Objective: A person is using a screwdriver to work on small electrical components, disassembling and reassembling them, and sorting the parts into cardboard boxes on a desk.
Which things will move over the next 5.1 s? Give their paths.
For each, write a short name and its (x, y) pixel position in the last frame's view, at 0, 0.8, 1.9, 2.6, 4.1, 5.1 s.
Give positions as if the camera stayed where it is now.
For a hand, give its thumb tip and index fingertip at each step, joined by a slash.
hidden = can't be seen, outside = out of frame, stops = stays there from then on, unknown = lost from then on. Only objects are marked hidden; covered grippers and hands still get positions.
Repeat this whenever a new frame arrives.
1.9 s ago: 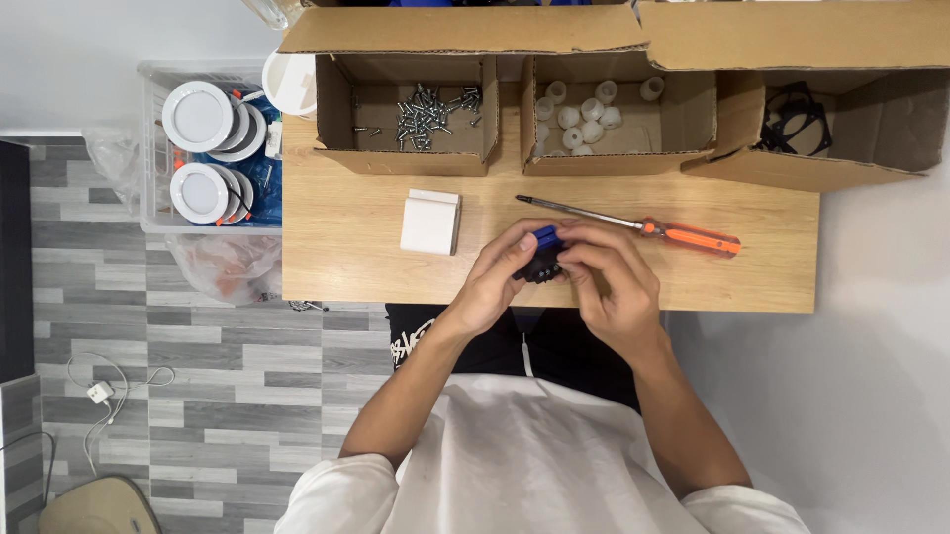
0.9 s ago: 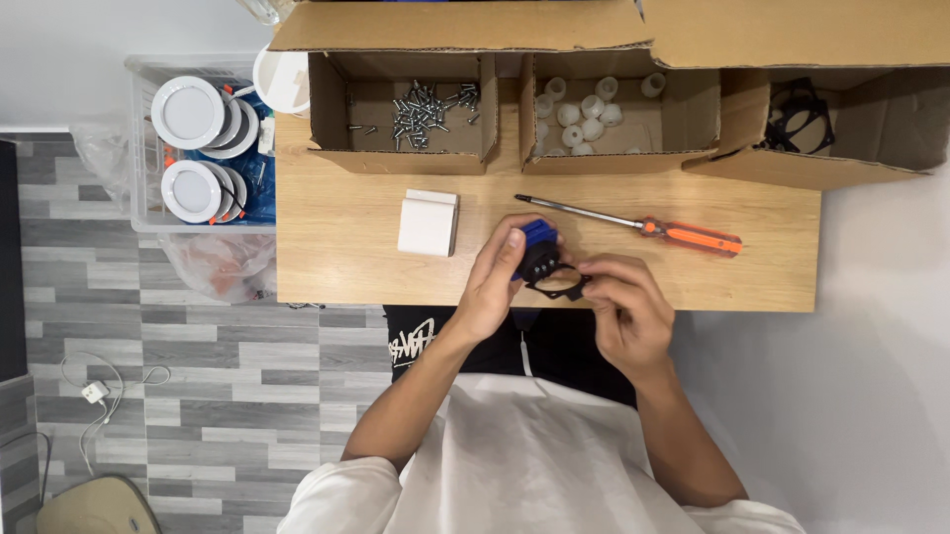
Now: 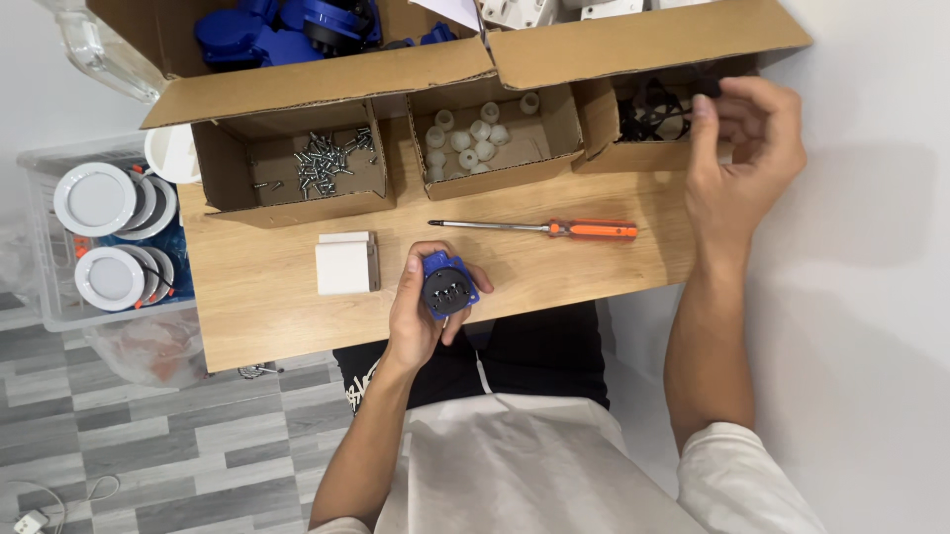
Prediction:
blue socket with flip lid: (447, 286) (463, 262) (455, 255) stops
black rubber gasket: (692, 101) (655, 114) stops
orange-handled screwdriver: (542, 227) (546, 226) (532, 334) (526, 353) stops
left hand: (417, 266)/(455, 269) (467, 300)/(469, 233) (474, 280)/(465, 232) (469, 291)/(466, 243) (464, 287)/(462, 237) (470, 281)/(467, 235)
right hand: (708, 104)/(729, 97) (548, 249)/(551, 222) (541, 369)/(532, 324) (543, 381)/(524, 337) (540, 369)/(521, 329) (541, 370)/(522, 328)

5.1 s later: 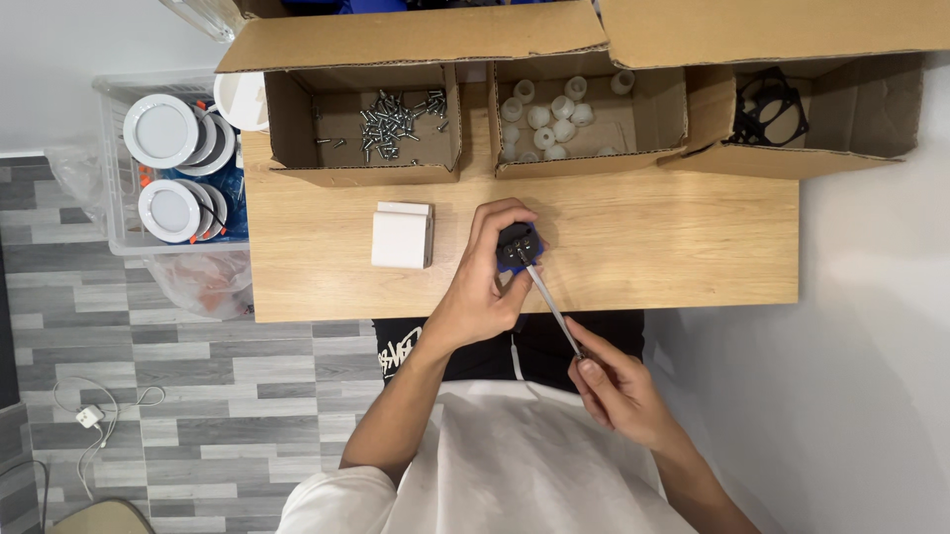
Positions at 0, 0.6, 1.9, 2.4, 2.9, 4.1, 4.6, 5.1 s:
blue socket with flip lid: (518, 246) (517, 243) (501, 237) (490, 246) (496, 260) (523, 277) stops
orange-handled screwdriver: (577, 352) (576, 344) (640, 327) (638, 236) stops
left hand: (531, 274)/(538, 225) (538, 271)/(537, 217) (535, 269)/(518, 215) (463, 237)/(508, 232) (444, 233)/(522, 239) (490, 240)/(533, 304) stops
right hand: (588, 374)/(574, 327) (582, 373)/(574, 326) (642, 362)/(644, 326) (637, 258)/(639, 239) (607, 262)/(611, 229) (567, 220)/(554, 239) (560, 208)/(548, 243) (566, 220)/(551, 245)

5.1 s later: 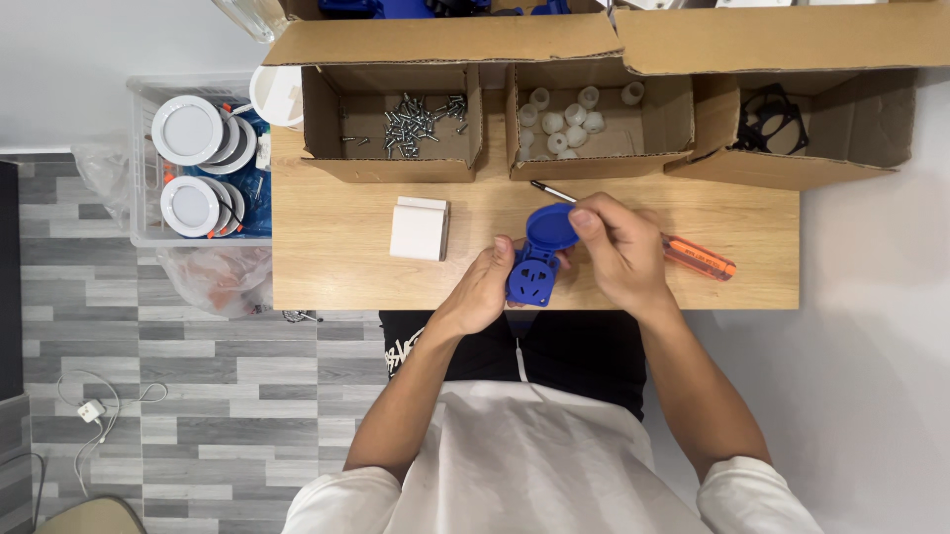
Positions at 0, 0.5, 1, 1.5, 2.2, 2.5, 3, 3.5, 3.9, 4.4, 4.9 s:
blue socket with flip lid: (534, 273) (531, 274) (531, 274) (531, 271) (543, 250) (550, 242) (556, 240) (556, 235) (559, 239) (561, 240) (543, 270)
left hand: (508, 231)/(548, 299) (498, 239)/(540, 286) (497, 235)/(558, 254) (493, 236)/(567, 255) (566, 296)/(547, 229) (569, 283)/(542, 207) (553, 268)/(549, 223) (550, 273)/(548, 244) (557, 280)/(553, 241) (564, 278)/(560, 219) (554, 296)/(554, 244)
right hand: (577, 215)/(563, 239) (562, 261)/(551, 242) (532, 315)/(549, 250) (525, 309)/(547, 252) (569, 266)/(572, 228) (580, 260)/(582, 229) (583, 262)/(591, 238) (555, 279)/(576, 211) (556, 285)/(580, 215) (565, 284)/(594, 209) (555, 313)/(557, 237)

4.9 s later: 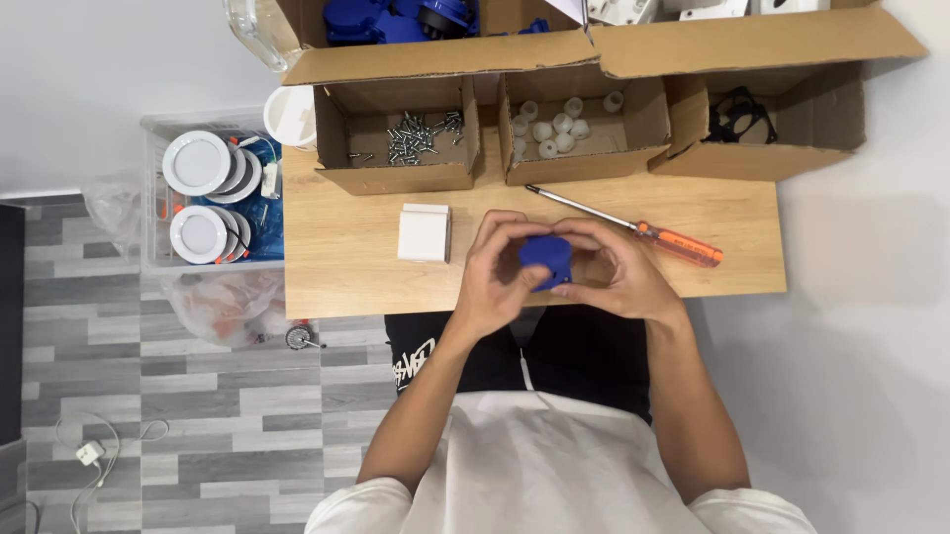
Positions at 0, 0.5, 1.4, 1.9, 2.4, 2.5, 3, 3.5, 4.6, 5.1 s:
blue socket with flip lid: (545, 261) (534, 271) (561, 246) (560, 240) (559, 235) (562, 235) (571, 235) (569, 237) (561, 247) (556, 252)
left hand: (557, 280)/(553, 236) (504, 233)/(514, 265) (578, 297)/(554, 242) (415, 282)/(424, 302) (416, 278)/(435, 298) (410, 275)/(432, 298) (405, 285)/(424, 303) (434, 284)/(426, 289) (556, 278)/(572, 265) (568, 282)/(565, 236)
right hand: (558, 304)/(556, 232) (556, 315)/(544, 252) (573, 271)/(575, 223) (571, 265)/(579, 217) (570, 260)/(578, 205) (570, 262)/(576, 209) (574, 257)/(583, 215) (576, 260)/(588, 222) (577, 258)/(573, 221) (569, 278)/(581, 229)

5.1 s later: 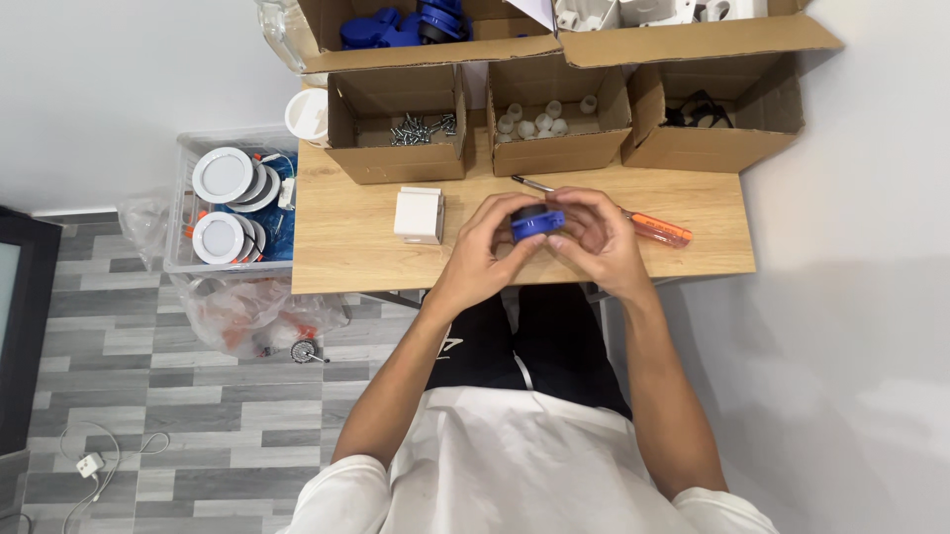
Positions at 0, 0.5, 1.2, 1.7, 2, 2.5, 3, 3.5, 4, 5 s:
left hand: (546, 248)/(542, 205) (547, 248)/(530, 194) (538, 258)/(535, 213) (545, 259)/(535, 208) (530, 263)/(525, 207) (531, 261)/(512, 205) (513, 243)/(528, 202) (547, 240)/(535, 197) (479, 219)/(508, 197) (564, 273)/(537, 200)
right hand: (549, 249)/(559, 204) (557, 244)/(565, 215) (551, 251)/(556, 212) (556, 241)/(562, 225) (532, 267)/(539, 204) (529, 269)/(538, 202) (532, 258)/(538, 209) (532, 262)/(540, 215) (551, 242)/(541, 201) (538, 262)/(541, 220)

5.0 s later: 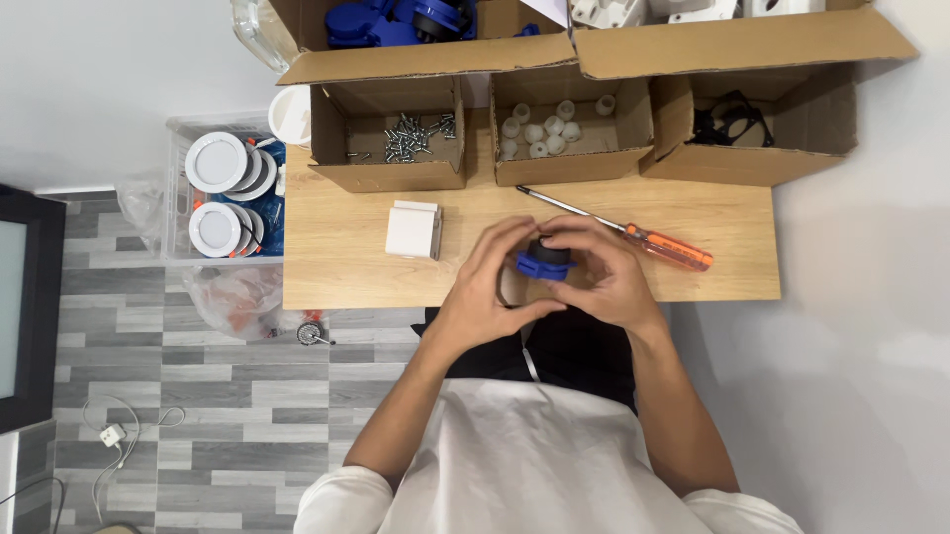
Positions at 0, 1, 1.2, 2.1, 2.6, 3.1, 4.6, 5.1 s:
blue socket with flip lid: (543, 258) (538, 234) (429, 87) (386, 15) (380, 24) (380, 24) (380, 24) hidden
white plastic junction box: (414, 230) (414, 230) (414, 230) (414, 230) (414, 230) (414, 230) (519, 306) (499, 334)
left hand: (567, 312)/(539, 231) (548, 270)/(565, 234) (465, 124)/(459, 77) (409, 42)/(406, 8) unknown
right hand: (540, 291)/(544, 248) (543, 287)/(572, 214) (539, 351)/(530, 310) (532, 533)/(483, 501) (650, 530)/(582, 513) (462, 316)/(459, 255) (525, 353)/(535, 263) (498, 378)/(525, 315)

